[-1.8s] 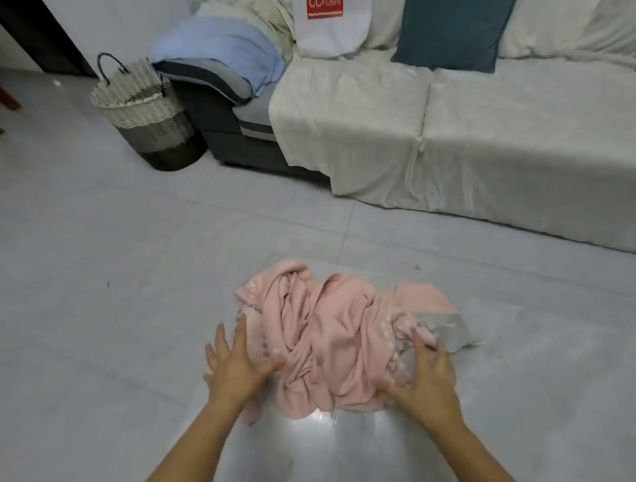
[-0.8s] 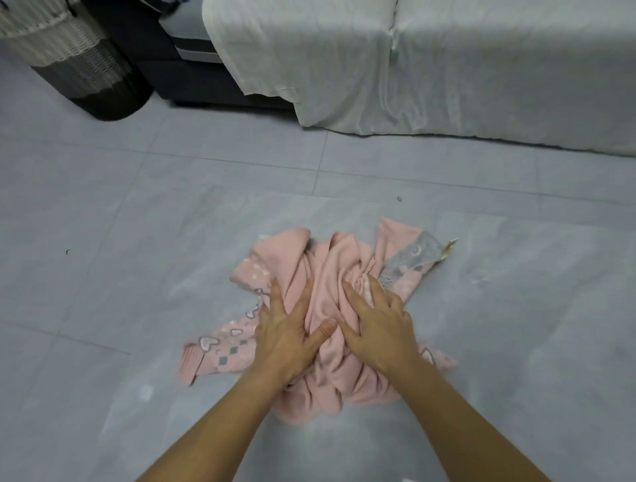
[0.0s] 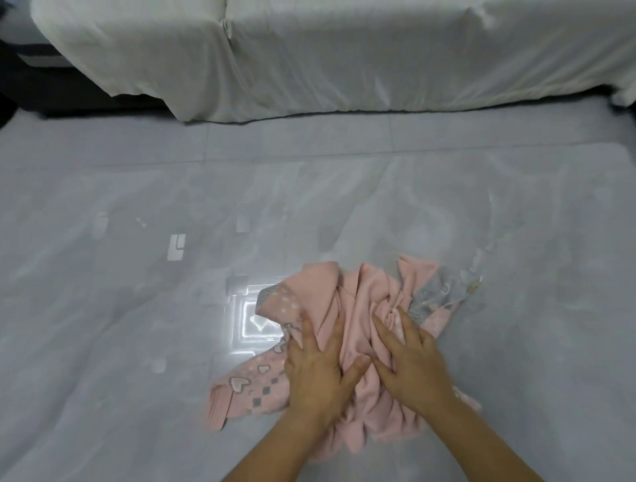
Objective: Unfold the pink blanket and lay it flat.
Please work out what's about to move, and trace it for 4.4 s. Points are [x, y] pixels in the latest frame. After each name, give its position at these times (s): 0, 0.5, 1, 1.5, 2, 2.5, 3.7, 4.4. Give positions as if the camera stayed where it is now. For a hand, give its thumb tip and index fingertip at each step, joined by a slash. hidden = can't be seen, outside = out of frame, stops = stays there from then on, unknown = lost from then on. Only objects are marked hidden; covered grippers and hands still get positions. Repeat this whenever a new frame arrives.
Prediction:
pink knit blanket with heart pattern: [353, 348] [361, 344] [375, 333] [367, 329] [396, 313] [471, 320] [576, 315] outside
left hand: [369, 357]/[343, 311] [376, 338]/[343, 296] [380, 322]/[342, 284] [474, 314]/[468, 288] [488, 255]/[482, 261] [565, 228]/[565, 233] outside outside
right hand: [367, 354]/[373, 322] [377, 339]/[373, 297] [392, 327]/[397, 282] [483, 329]/[486, 301] [498, 319]/[520, 293] [552, 270]/[543, 252] outside outside

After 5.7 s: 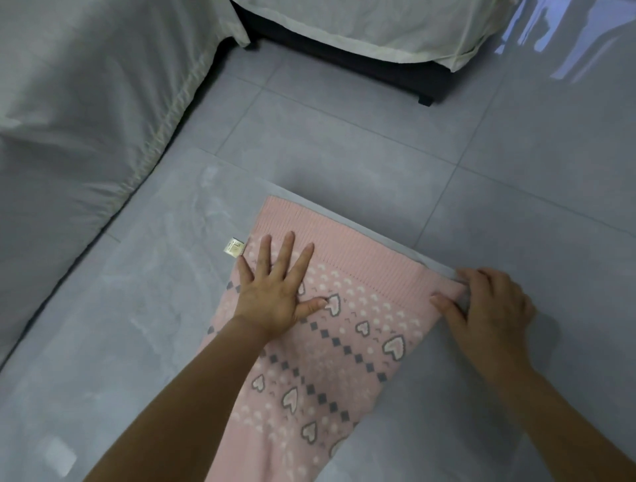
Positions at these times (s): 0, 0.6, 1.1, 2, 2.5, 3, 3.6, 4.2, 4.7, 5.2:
pink knit blanket with heart pattern: [308, 363] [240, 426] [210, 467] [219, 472] outside [226, 462] [228, 476] outside [225, 473] [218, 475]
left hand: [324, 295]/[306, 242] outside/[278, 442] outside/[303, 471] outside/[331, 480] outside/[304, 459] outside/[246, 435] outside/[224, 413] outside/[221, 474] outside outside
right hand: [440, 291]/[462, 276] [360, 428]/[367, 420] [319, 428]/[321, 416] [352, 437]/[359, 408] [346, 424]/[359, 374] [340, 469]/[384, 434] [363, 469]/[410, 434] outside outside outside

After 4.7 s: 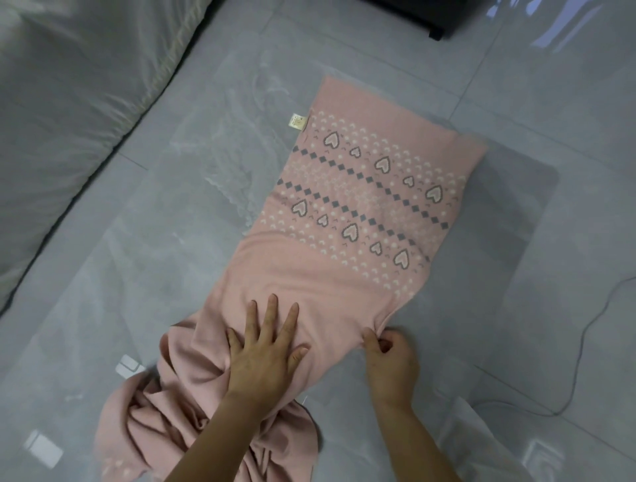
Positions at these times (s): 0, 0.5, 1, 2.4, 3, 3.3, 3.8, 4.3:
pink knit blanket with heart pattern: [298, 288] [294, 288] [284, 292] [353, 219] [351, 218] [313, 265] [288, 289] [301, 272]
left hand: [306, 345]/[292, 309] [302, 342]/[293, 309] [285, 360]/[275, 316] [360, 181]/[353, 133] [370, 167]/[354, 119] [296, 286]/[270, 258] [263, 263]/[246, 230] [274, 230]/[261, 193]
right hand: [369, 328]/[376, 343] [332, 352]/[331, 345] [386, 323]/[412, 319] [383, 208]/[387, 166] [384, 178]/[389, 134] [355, 295]/[329, 246] [360, 336]/[327, 314] [379, 260]/[413, 239]

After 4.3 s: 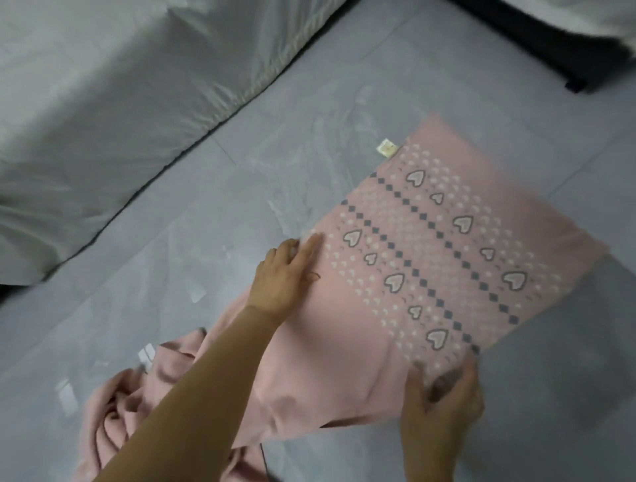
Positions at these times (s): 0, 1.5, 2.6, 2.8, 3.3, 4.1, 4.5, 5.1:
pink knit blanket with heart pattern: [328, 333] [398, 275] [360, 315] [357, 319] [351, 323] [339, 340] [335, 339] [336, 363]
left hand: [317, 274]/[316, 233] [371, 211]/[359, 166] [297, 276]/[277, 249] [285, 272]/[270, 279] [281, 283]/[294, 265] [264, 303]/[287, 298] [254, 318]/[266, 315] [254, 292]/[272, 272]
right hand: [415, 359]/[465, 345] [498, 296]/[543, 284] [414, 376]/[478, 370] [422, 372]/[428, 382] [405, 386]/[459, 377] [359, 407]/[415, 389] [331, 422]/[345, 414] [404, 417]/[402, 386]

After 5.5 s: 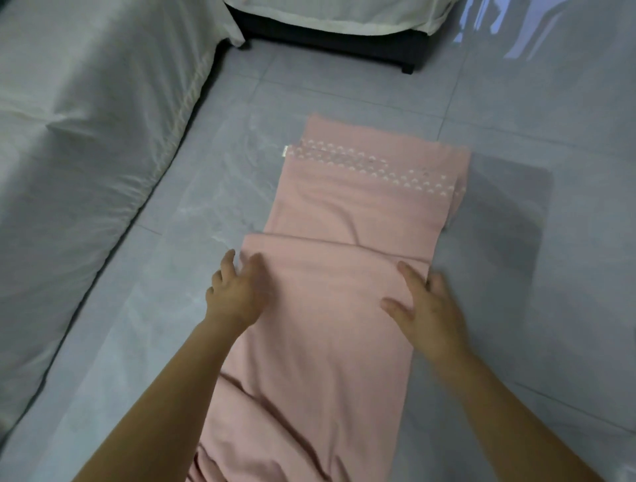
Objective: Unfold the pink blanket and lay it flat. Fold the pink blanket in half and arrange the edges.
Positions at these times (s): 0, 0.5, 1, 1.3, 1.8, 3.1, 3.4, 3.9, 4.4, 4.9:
pink knit blanket with heart pattern: [333, 313] [348, 276] [342, 270] [333, 291] [318, 352] [292, 383] [253, 436] outside outside outside
left hand: [267, 290]/[255, 253] [295, 209]/[268, 197] [283, 258]/[278, 248] [256, 283]/[257, 283] [161, 434]/[170, 442] outside outside outside outside outside
right hand: [382, 300]/[402, 265] [412, 236]/[428, 242] [394, 279]/[404, 283] [383, 321]/[393, 319] outside outside/[236, 446] outside outside outside outside

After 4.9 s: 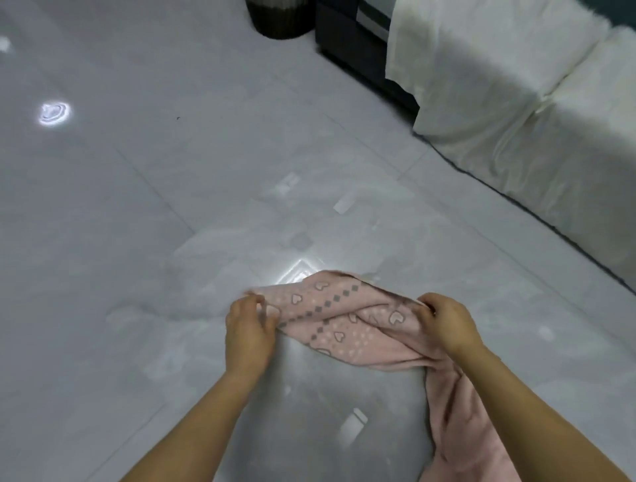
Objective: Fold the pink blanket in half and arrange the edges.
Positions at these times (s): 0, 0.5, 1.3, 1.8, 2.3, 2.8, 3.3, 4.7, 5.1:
pink knit blanket with heart pattern: [417, 358] [380, 338] [367, 318] [309, 294] [303, 287] [315, 298] [321, 309] [317, 283] [331, 292]
left hand: [272, 313]/[264, 301] [286, 295]/[271, 290] [256, 283]/[239, 261] [181, 257]/[175, 246] [212, 290]/[191, 281] [264, 309]/[261, 315] [281, 320]/[278, 314] [220, 274]/[192, 260] [291, 331]/[274, 327]
right hand: [418, 307]/[416, 309] [369, 269]/[379, 261] [367, 222]/[363, 216] [322, 167]/[304, 171] [304, 217]/[309, 193] [351, 269]/[369, 273] [365, 278]/[373, 284] [335, 200]/[318, 201] [361, 265]/[375, 246]

